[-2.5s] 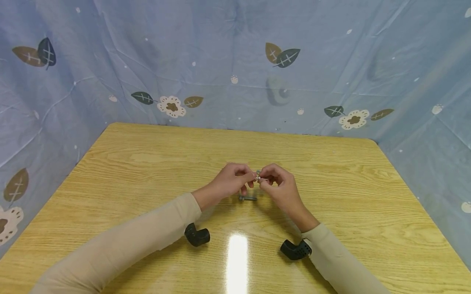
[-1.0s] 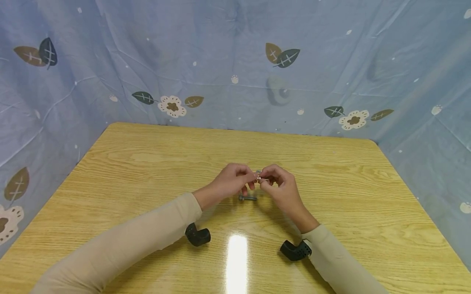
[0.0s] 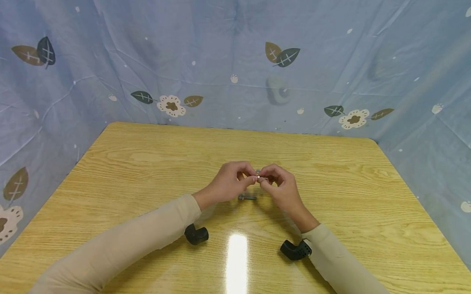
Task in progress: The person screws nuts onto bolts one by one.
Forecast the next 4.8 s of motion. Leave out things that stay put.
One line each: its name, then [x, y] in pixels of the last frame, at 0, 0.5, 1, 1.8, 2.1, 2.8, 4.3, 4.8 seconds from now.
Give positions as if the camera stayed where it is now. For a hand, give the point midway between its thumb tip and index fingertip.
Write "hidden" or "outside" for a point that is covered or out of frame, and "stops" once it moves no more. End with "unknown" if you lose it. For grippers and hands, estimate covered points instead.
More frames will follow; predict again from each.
short silver bolt: [261, 178] [255, 175] [254, 177] [248, 183] stops
small silver nut: [259, 179] [252, 175] [251, 177] [246, 183] stops
left hand: [258, 180] [251, 178] [250, 180] [244, 185] [244, 186] [243, 187] [230, 171] [231, 173]
right hand: [261, 178] [262, 176] [261, 178] [253, 184] [252, 186] [252, 187] [260, 173] [259, 173]

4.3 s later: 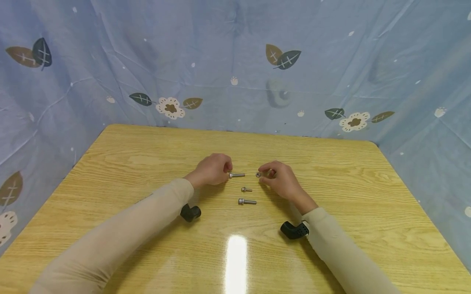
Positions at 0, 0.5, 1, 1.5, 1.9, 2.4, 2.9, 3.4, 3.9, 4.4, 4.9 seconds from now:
long silver bolt: [237, 176] [237, 174] [238, 174] [243, 171] [246, 172] [250, 171] [252, 170] [254, 169] [252, 170] [250, 166] [250, 166]
left hand: [230, 175] [231, 177] [232, 175] [238, 174] [240, 176] [244, 174] [246, 172] [248, 169] [247, 169] [245, 167] [244, 166]
right hand: [260, 176] [259, 177] [258, 177] [258, 176] [260, 173] [261, 169] [263, 169] [264, 170] [266, 168] [262, 169] [261, 168]

